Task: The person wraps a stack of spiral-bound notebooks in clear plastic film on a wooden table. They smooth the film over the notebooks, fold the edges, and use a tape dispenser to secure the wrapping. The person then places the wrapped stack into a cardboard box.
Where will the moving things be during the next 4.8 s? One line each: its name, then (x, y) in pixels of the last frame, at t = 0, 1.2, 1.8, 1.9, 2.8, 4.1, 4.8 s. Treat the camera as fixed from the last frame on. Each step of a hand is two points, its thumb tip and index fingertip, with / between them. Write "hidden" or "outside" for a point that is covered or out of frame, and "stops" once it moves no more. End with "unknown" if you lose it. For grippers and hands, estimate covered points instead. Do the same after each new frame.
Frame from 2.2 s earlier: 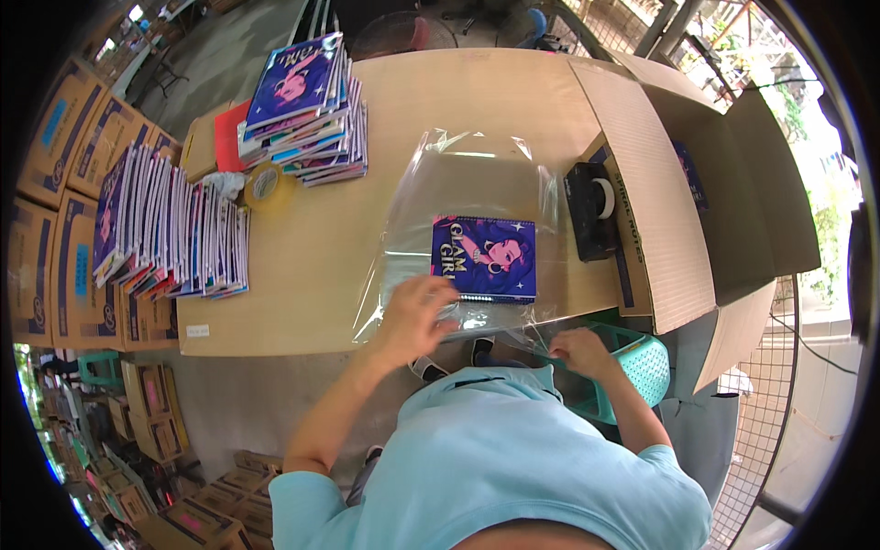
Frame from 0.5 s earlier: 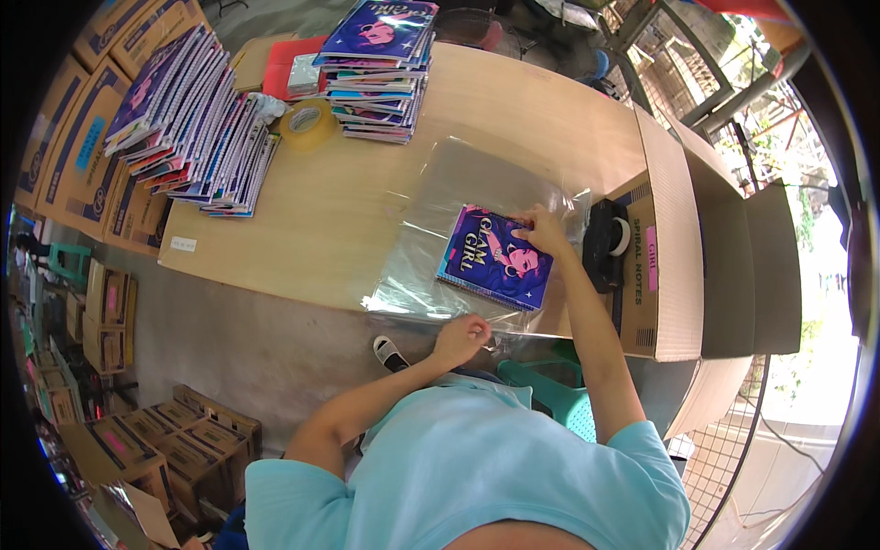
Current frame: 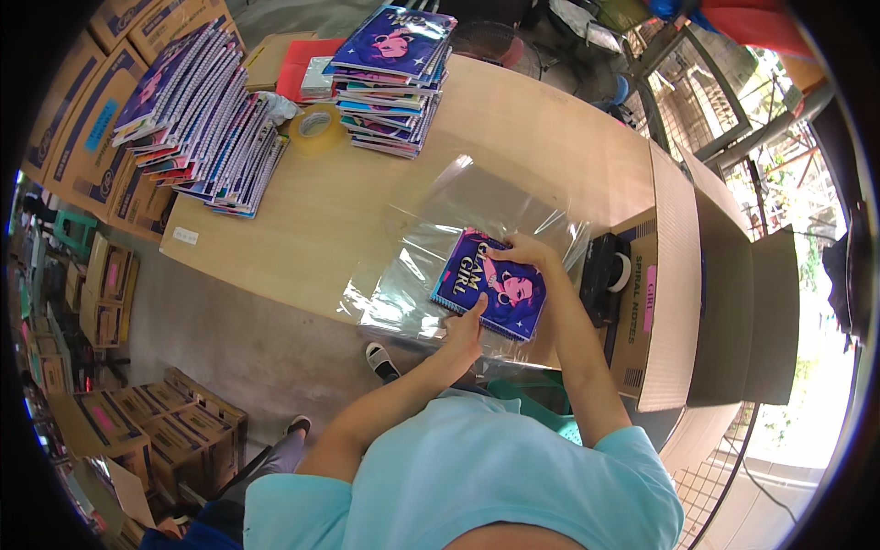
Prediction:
stack of spiral notebooks with purple and blue covers: (491, 285) (504, 263) (491, 288) (490, 288) (488, 294) (488, 291) (485, 285)
left hand: (478, 294)/(473, 299) (465, 304)/(467, 306) (452, 290)/(446, 287) (451, 289)/(442, 284) (441, 278)/(424, 283) (459, 356)/(482, 339) (462, 329)/(486, 307)
right hand: (486, 255)/(500, 255) (500, 276)/(508, 249) (475, 334)/(506, 308) (512, 312)/(544, 299) (536, 315)/(518, 324) (546, 329)/(546, 331) (485, 232)/(499, 249)

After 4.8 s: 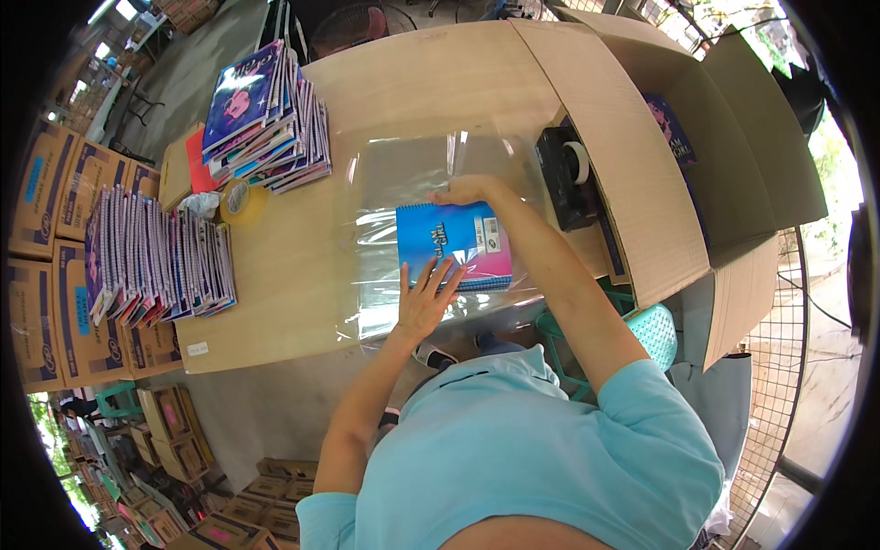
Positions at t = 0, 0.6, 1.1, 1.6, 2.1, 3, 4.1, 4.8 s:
clear plastic film sheet: (443, 245) (446, 242) (442, 235) (440, 227) (434, 231) (440, 252) (443, 254) (443, 260)
left hand: (456, 297)/(463, 267) (464, 300)/(464, 257) (471, 307)/(468, 268) (470, 301)/(469, 267) (466, 299)/(465, 262) (480, 289)/(471, 270) (412, 280)/(400, 247) (449, 303)/(457, 280)
right hand: (425, 200)/(454, 205) (432, 201)/(455, 201) (448, 168)/(455, 171) (456, 160)/(463, 148) (470, 170)/(465, 163) (476, 275)/(472, 273) (479, 298)/(468, 271) (478, 298)/(471, 270)

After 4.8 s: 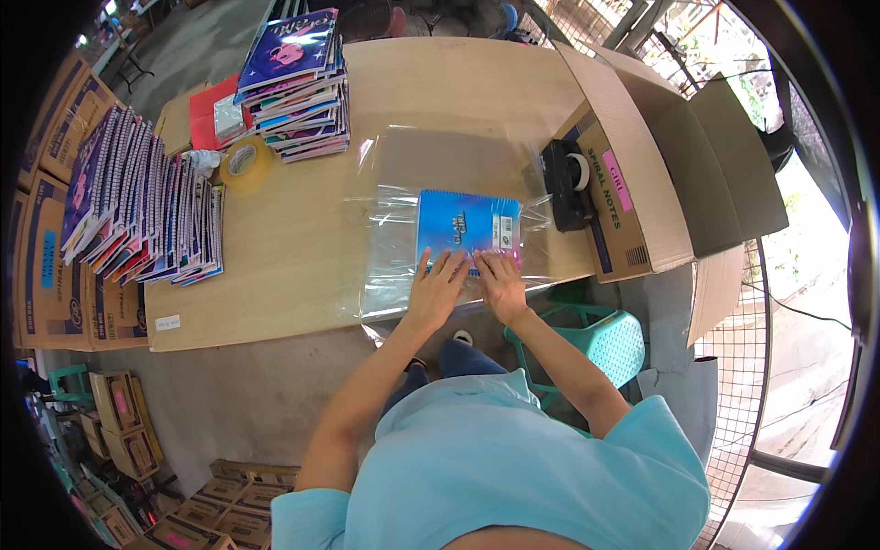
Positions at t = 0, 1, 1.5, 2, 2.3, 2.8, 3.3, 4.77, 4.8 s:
left hand: (454, 285)/(466, 262) (446, 277)/(458, 264) (444, 276)/(458, 264) (447, 279)/(460, 263) (443, 280)/(460, 264) (446, 276)/(459, 264) (466, 265)/(458, 264) (456, 269)/(441, 261) (457, 267)/(440, 258)
right hand: (479, 285)/(477, 256) (583, 202)/(586, 199) (583, 224)/(581, 224) (475, 265)/(480, 258) (470, 271)/(474, 260) (479, 267)/(495, 240) (526, 240)/(522, 223) (441, 214)/(448, 185) (440, 217)/(446, 188)

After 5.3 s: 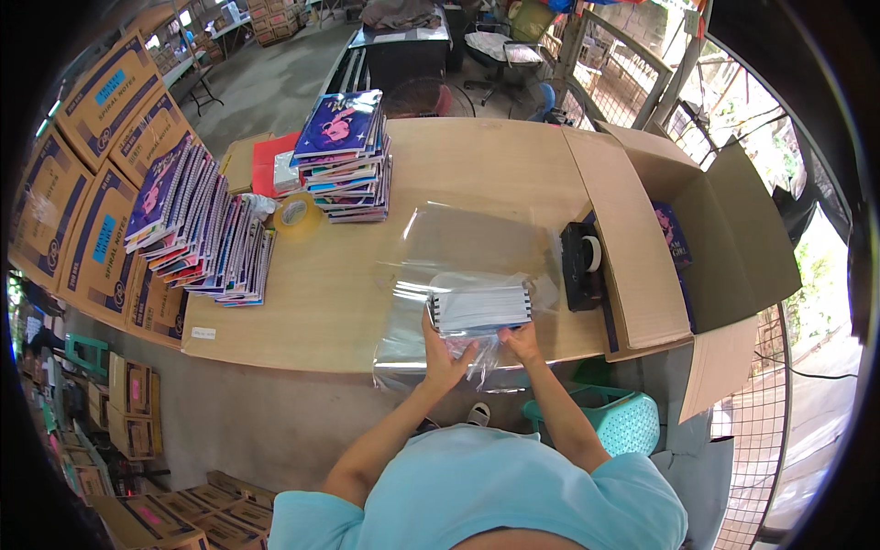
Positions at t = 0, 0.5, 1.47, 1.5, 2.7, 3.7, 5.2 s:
left hand: (475, 344)/(426, 308) (464, 343)/(456, 314) (438, 362)/(486, 324) (439, 363)/(486, 324) (439, 368)/(475, 318) (465, 265)/(452, 215) (458, 309)/(442, 307)
right hand: (497, 331)/(519, 291) (534, 299)/(539, 290) (487, 310)/(476, 279) (484, 312)/(474, 269) (605, 279)/(602, 286) (511, 316)/(530, 248) (500, 300)/(508, 293)

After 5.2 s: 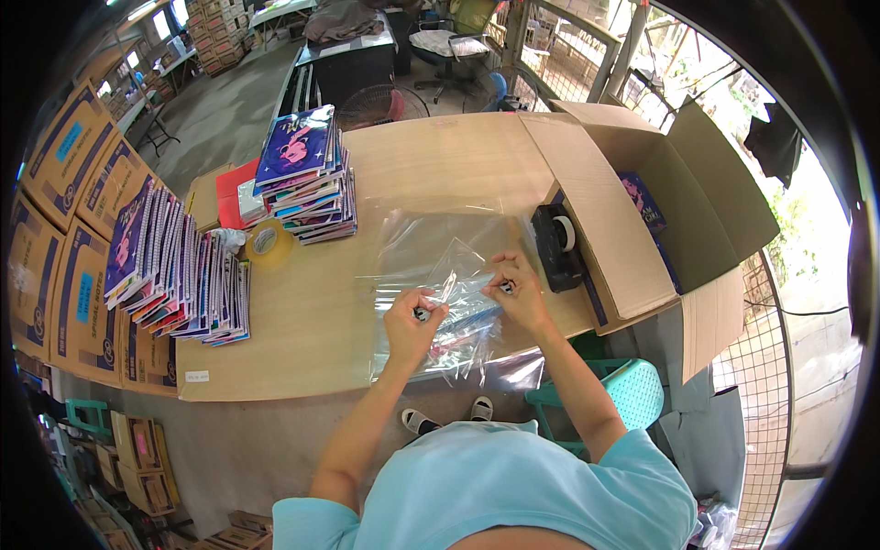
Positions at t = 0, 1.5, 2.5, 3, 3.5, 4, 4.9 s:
stack of spiral notebooks with purple and blue covers: (461, 308) (471, 303) (470, 301) (472, 304) (471, 301) (479, 303) (432, 327)
clear plastic film sheet: (461, 305) (470, 306) (469, 304) (471, 306) (469, 302) (476, 301) (426, 302)
left hand: (444, 309)/(429, 309) (457, 326)/(462, 283) (458, 326)/(462, 283) (459, 327)/(463, 283) (459, 324)/(460, 280) (449, 311)/(421, 269) (409, 340)/(396, 329)
right hand: (485, 293)/(492, 286) (581, 253)/(586, 251) (565, 292)/(561, 295) (480, 330)/(483, 344) (474, 315)/(482, 329) (463, 358)/(439, 348) (470, 329)/(454, 309)

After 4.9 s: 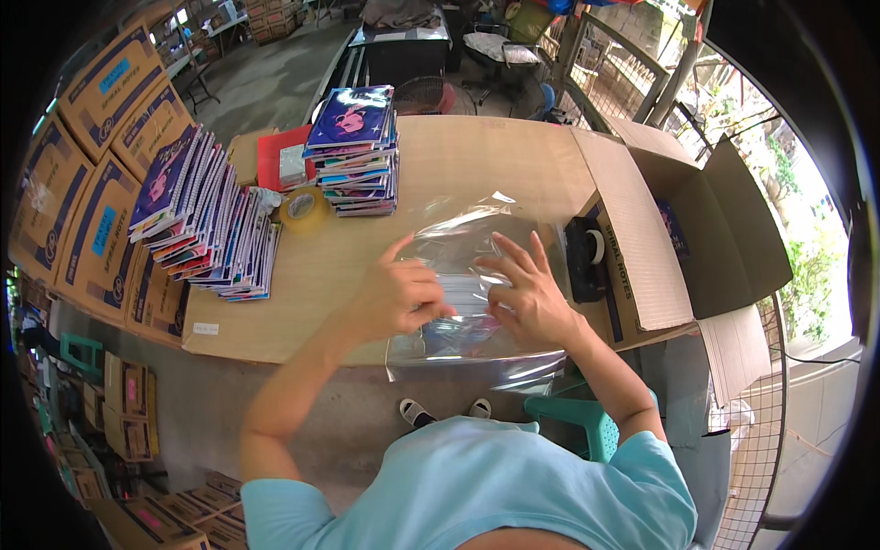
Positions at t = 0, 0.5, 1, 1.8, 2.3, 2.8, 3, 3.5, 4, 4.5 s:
clear plastic film sheet: (461, 286) (483, 297) (470, 305) (464, 301) (464, 305) (455, 310) (453, 306) (457, 299) (467, 305) (469, 305)
left hand: (441, 319)/(430, 307) (470, 318)/(460, 310) (414, 320)/(360, 288) (444, 356)/(452, 310) (430, 354)/(461, 313) (424, 362)/(477, 324) (421, 362)/(478, 325) (438, 351)/(468, 298) (431, 359)/(461, 316) (431, 358)/(462, 314)
right hand: (497, 320)/(486, 297) (516, 298)/(528, 280) (462, 358)/(478, 326) (533, 351)/(517, 342) (509, 296)/(496, 293) (478, 303)/(474, 293) (468, 307)/(463, 296) (459, 302)/(471, 219) (496, 248)/(507, 236) (612, 261)/(613, 268)

